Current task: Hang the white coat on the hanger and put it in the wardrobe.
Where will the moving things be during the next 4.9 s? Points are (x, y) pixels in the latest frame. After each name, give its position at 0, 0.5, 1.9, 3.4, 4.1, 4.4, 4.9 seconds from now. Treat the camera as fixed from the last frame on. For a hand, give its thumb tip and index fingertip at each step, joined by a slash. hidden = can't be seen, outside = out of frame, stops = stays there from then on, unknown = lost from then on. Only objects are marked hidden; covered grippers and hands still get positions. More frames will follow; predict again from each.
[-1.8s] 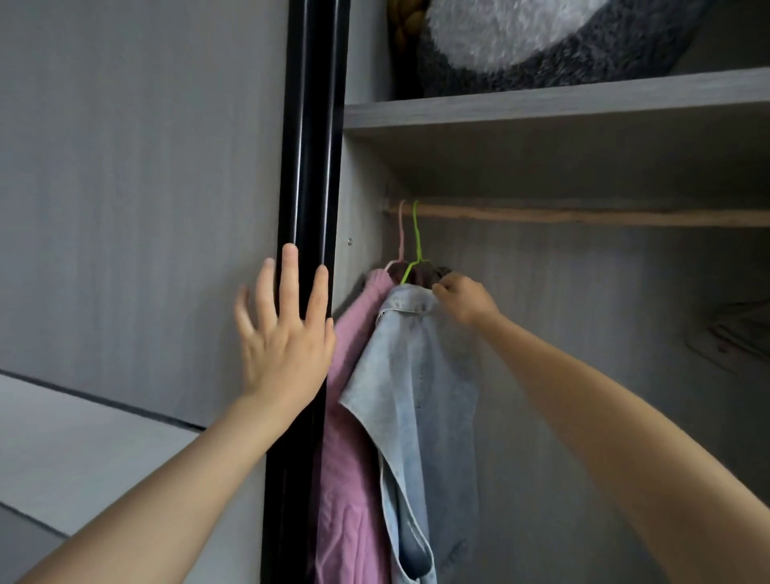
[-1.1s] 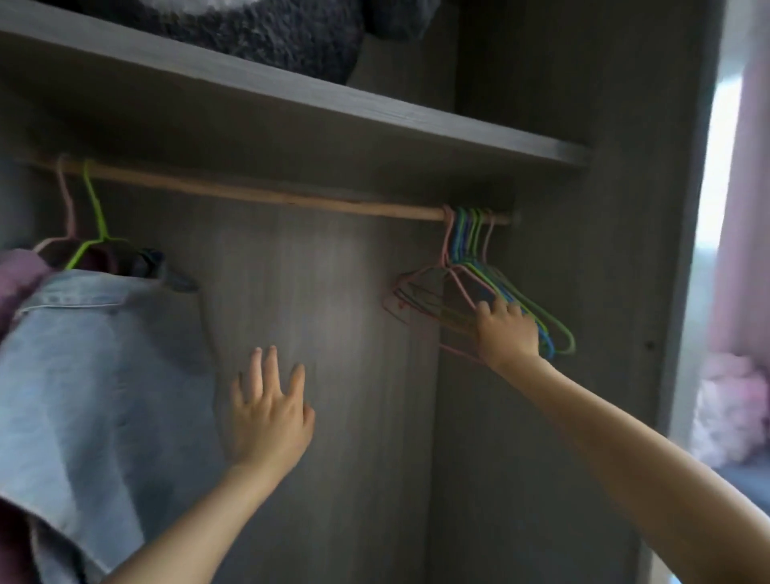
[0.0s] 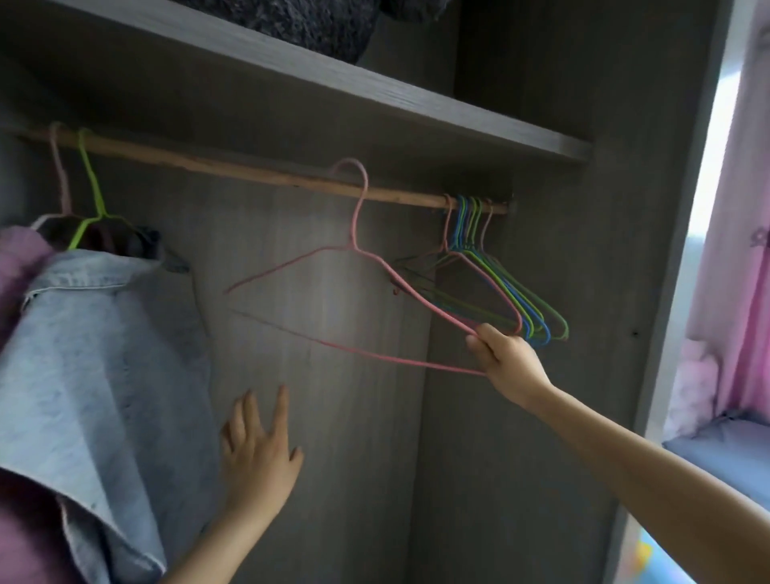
pink wire hanger: (359, 301) (429, 453) outside outside outside stops
left hand: (295, 501)/(280, 414) (342, 582)/(331, 476) outside outside outside outside outside
right hand: (469, 339)/(482, 354) (616, 470)/(640, 495) unknown

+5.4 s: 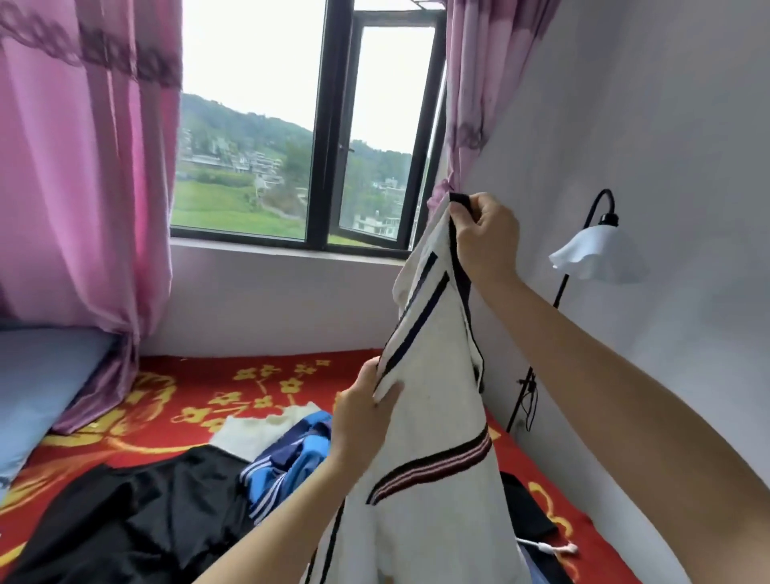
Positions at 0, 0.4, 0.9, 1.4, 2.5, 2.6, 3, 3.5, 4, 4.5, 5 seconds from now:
white coat with navy collar: (427, 427) (325, 375) (132, 477) outside outside outside outside outside outside outside outside
left hand: (399, 382)/(386, 358) (277, 182)/(265, 166) outside outside outside outside outside outside outside outside outside
right hand: (454, 200)/(452, 212) (480, 120)/(478, 131) (201, 243)/(216, 262) outside outside outside outside outside outside outside outside

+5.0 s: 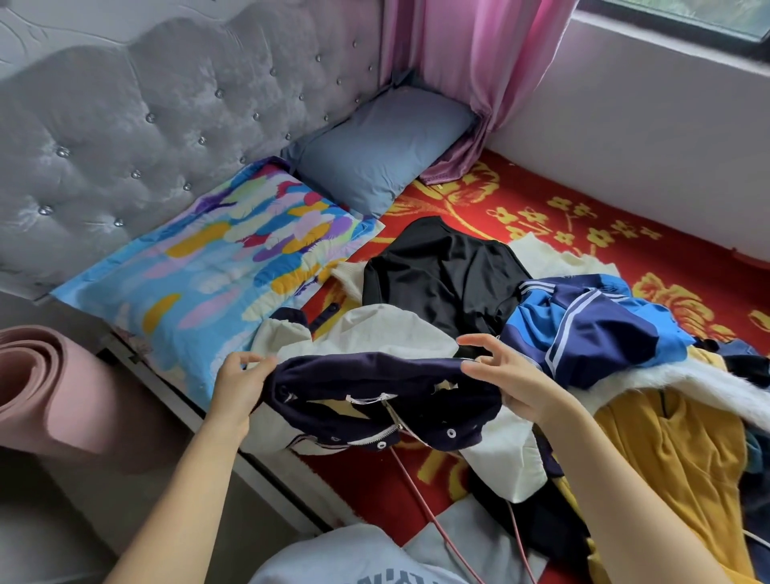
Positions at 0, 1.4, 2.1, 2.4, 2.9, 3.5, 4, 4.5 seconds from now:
pink wire hanger: (460, 512) (493, 520) (474, 538) (522, 565) (569, 485) (511, 393) (462, 372) (512, 349)
white coat with navy collar: (383, 388) (406, 383) (410, 396) (404, 394) (395, 383) (388, 397) (392, 392) (402, 364)
left hand: (275, 355)/(268, 361) (357, 360)/(362, 365) (354, 411)/(355, 417) (351, 395)/(352, 399) (337, 365)/(344, 371) (303, 340)/(316, 344) (425, 313)/(427, 281) (411, 264)/(413, 245)
right hand: (456, 368)/(450, 346) (518, 477)/(514, 478) (516, 555)/(511, 557) (574, 567)/outside (647, 506)/(660, 543) (590, 379)/(600, 407) (515, 375)/(531, 402) (557, 367)/(569, 400)

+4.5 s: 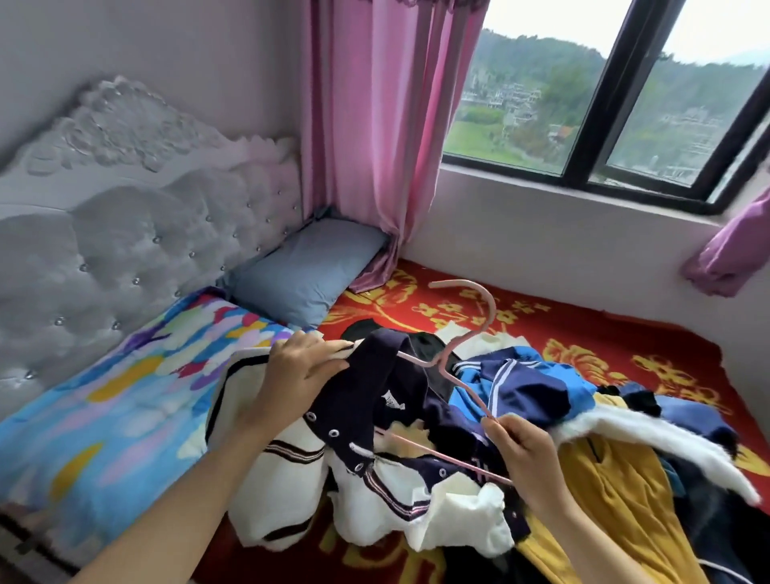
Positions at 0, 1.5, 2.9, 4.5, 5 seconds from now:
pink wire hanger: (431, 403) (373, 266) (408, 322) (373, 269) (356, 262)
white coat with navy collar: (355, 446) (387, 384) (392, 395) (401, 368) (391, 367)
left hand: (349, 357)/(349, 343) (298, 258)/(303, 246) (358, 292)/(357, 284) unknown
right hand: (480, 422)/(494, 447) (521, 387)/(529, 367) (492, 325)/(504, 381) (565, 323)/(558, 294) (560, 287)/(567, 305)

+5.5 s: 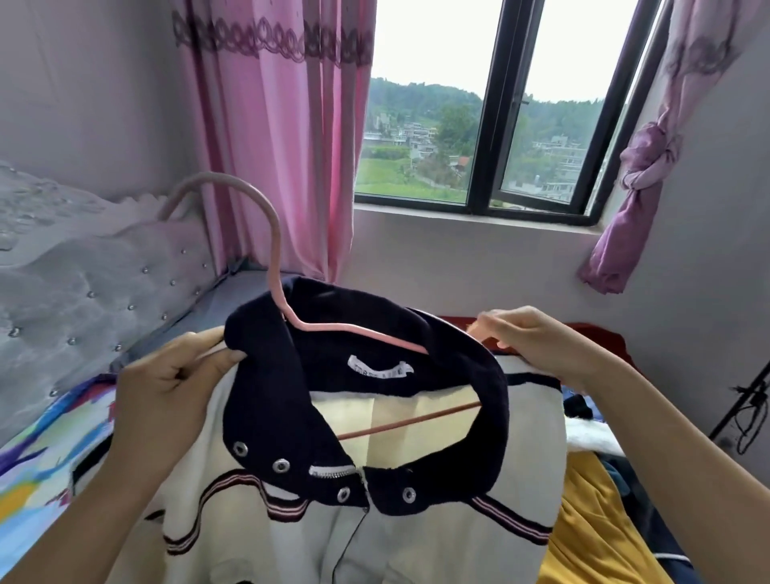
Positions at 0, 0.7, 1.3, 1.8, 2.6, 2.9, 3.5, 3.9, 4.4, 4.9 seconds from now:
pink wire hanger: (301, 367) (337, 419) (349, 447) (385, 511) (361, 468) (339, 487) (324, 472) (301, 407) (180, 394) hidden
white coat with navy collar: (343, 476) (356, 505) (376, 528) (386, 577) (378, 558) (367, 572) (361, 565) (339, 525) (262, 508) outside
left hand: (236, 353)/(244, 337) (281, 383)/(283, 359) (291, 429)/(293, 410) (336, 468)/(341, 477) (298, 429)/(307, 415) (287, 439)/(299, 439) (271, 418)/(274, 419) (213, 365)/(217, 366) outside/(20, 417) unknown
right hand: (469, 311)/(458, 349) (451, 354)/(457, 364) (369, 376)/(378, 407) (327, 440)/(317, 457) (468, 423)/(492, 448) (453, 422)/(459, 447) (411, 414)/(423, 419) (365, 394)/(406, 404) (259, 365)/(289, 393) unknown

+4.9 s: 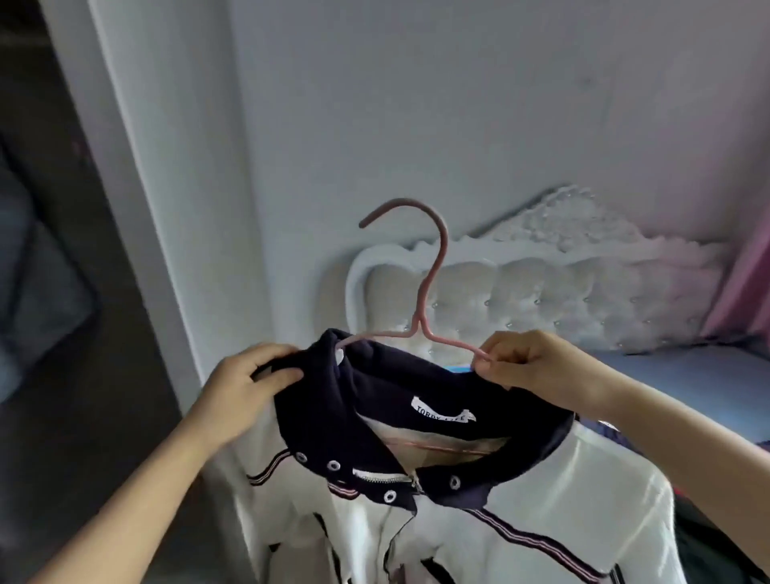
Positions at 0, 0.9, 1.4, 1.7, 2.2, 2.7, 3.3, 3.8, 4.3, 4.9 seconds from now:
pink wire hanger: (415, 373) outside outside outside outside outside outside stops
white coat with navy collar: (433, 488) outside outside outside outside outside outside outside stops
coral hanger with small hooks: hidden (140, 139) (140, 139) (140, 139) (140, 139) (140, 139) (140, 139) (140, 139) (144, 140) (104, 119)
left hand: (298, 373)/(309, 357) outside outside outside outside outside outside outside (11, 207)/(6, 191) (16, 214)/(9, 189)
right hand: (465, 364)/(478, 382) outside outside outside outside outside outside outside (102, 136)/(117, 128) (76, 115)/(77, 123)

